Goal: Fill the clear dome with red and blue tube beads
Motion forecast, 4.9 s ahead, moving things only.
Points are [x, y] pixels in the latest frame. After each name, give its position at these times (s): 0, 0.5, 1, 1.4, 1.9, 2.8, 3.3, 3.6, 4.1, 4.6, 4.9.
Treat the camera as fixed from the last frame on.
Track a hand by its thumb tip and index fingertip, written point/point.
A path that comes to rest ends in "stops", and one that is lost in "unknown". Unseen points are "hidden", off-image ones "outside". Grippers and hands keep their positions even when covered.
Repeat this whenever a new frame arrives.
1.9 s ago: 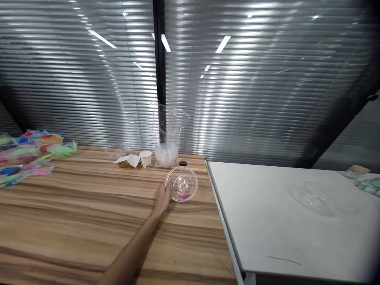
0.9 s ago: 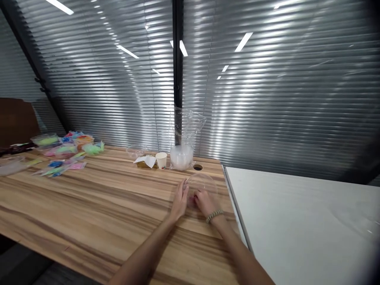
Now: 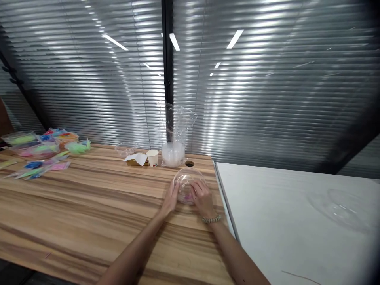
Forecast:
clear plastic bowl with pink beads: [189, 186] [190, 185] [190, 185] [190, 185] [190, 185] [190, 186] [193, 187] [193, 187] [192, 185] [187, 184] [184, 180]
left hand: [178, 182]/[179, 177] [180, 183]/[181, 177] [181, 183]/[181, 178] [180, 183]/[180, 177] [180, 183]/[179, 175] [181, 183]/[179, 175] [183, 186]/[180, 176] [183, 186]/[180, 176] [182, 184]/[180, 175] [175, 179]/[180, 180] [167, 177]/[178, 181]
right hand: [193, 187]/[188, 185] [193, 186]/[188, 183] [193, 185]/[189, 184] [193, 186]/[188, 185] [192, 186]/[189, 186] [188, 193]/[187, 193] [189, 195]/[184, 197] [189, 196]/[183, 196] [190, 190]/[186, 191] [194, 186]/[189, 181] [198, 183]/[198, 172]

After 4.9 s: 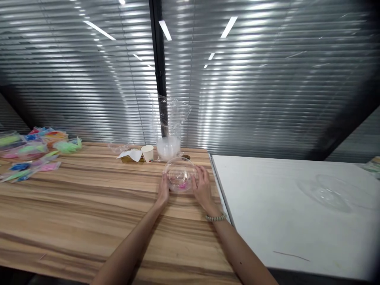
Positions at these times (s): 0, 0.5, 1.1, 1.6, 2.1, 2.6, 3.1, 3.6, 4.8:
clear plastic bowl with pink beads: [180, 174] [179, 174] [175, 179] [172, 179] [172, 180] [172, 180] [173, 179] [176, 178] [178, 176]
left hand: [163, 172]/[174, 176] [165, 173]/[165, 166] [181, 188]/[185, 183] [177, 187]/[182, 184] [174, 187]/[178, 188] [173, 186]/[176, 186] [173, 185]/[176, 187] [173, 184]/[175, 184] [173, 181]/[178, 176]
right hand: [194, 176]/[194, 166] [194, 176]/[192, 169] [190, 179]/[188, 172] [187, 181]/[185, 173] [187, 181]/[185, 173] [187, 181]/[185, 172] [188, 180]/[186, 172] [189, 180]/[188, 170] [191, 177]/[192, 167]

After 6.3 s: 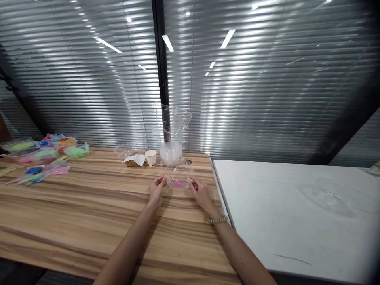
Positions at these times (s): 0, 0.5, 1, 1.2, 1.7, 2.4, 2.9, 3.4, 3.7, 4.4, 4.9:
clear plastic bowl with pink beads: [179, 174] [182, 175] [181, 174] [181, 174] [173, 181] [176, 180] [179, 176] [179, 178] [188, 174] [191, 174] [187, 173]
right hand: [191, 183]/[188, 177] [194, 182]/[190, 177] [194, 183]/[190, 177] [194, 183]/[190, 177] [188, 187]/[182, 182] [189, 185]/[184, 180] [191, 183]/[186, 180] [189, 184]/[185, 181] [196, 179]/[193, 178] [198, 179]/[196, 179] [195, 181]/[194, 181]

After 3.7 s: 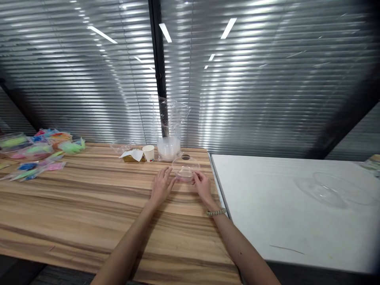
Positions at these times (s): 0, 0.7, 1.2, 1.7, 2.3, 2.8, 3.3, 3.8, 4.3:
clear plastic bowl with pink beads: [186, 169] [190, 169] [185, 168] [179, 171] [197, 163] [198, 161] [193, 162] [185, 163] [182, 166]
left hand: [175, 179]/[173, 169] [171, 182]/[172, 175] [166, 181]/[170, 181] [169, 175]/[173, 173] [173, 181]/[174, 173] [178, 168]/[177, 166] [177, 167]/[178, 167] [177, 165]/[179, 163] [167, 170]/[165, 164]
right hand: [194, 173]/[191, 173] [196, 174]/[195, 174] [193, 176]/[192, 176] [188, 181]/[186, 182] [201, 172]/[199, 172] [200, 172]/[198, 171] [196, 173]/[193, 172] [192, 176]/[188, 174] [191, 178]/[188, 177]

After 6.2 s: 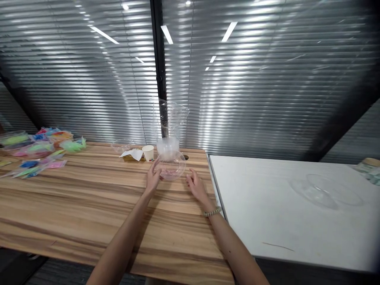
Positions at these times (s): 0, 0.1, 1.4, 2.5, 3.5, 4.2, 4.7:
clear plastic bowl with pink beads: [171, 166] [171, 165] [165, 169] [156, 175] [101, 193] [65, 190] [42, 191]
left hand: [162, 170]/[158, 159] [162, 169]/[159, 158] [177, 179]/[176, 170] [170, 176]/[174, 169] [116, 190]/[122, 179] [81, 196]/[87, 182] [64, 194]/[67, 182]
right hand: [188, 176]/[189, 169] [188, 175]/[189, 169] [187, 177]/[187, 171] [187, 176]/[188, 171] [187, 177]/[187, 177] unknown

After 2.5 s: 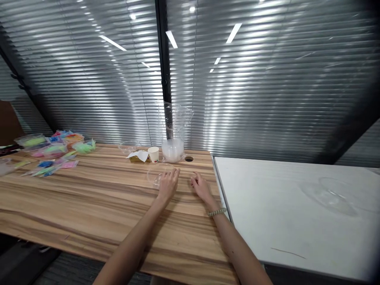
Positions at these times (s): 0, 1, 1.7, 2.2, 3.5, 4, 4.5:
clear plastic bowl with pink beads: [161, 175] [111, 191] [78, 187] [59, 188] [51, 189] [35, 184] [36, 182]
left hand: [175, 177]/[179, 170] [123, 189]/[129, 179] [91, 194]/[97, 181] [77, 192]/[79, 180] [76, 192]/[78, 186] [70, 190]/[75, 184] [171, 182]/[172, 176]

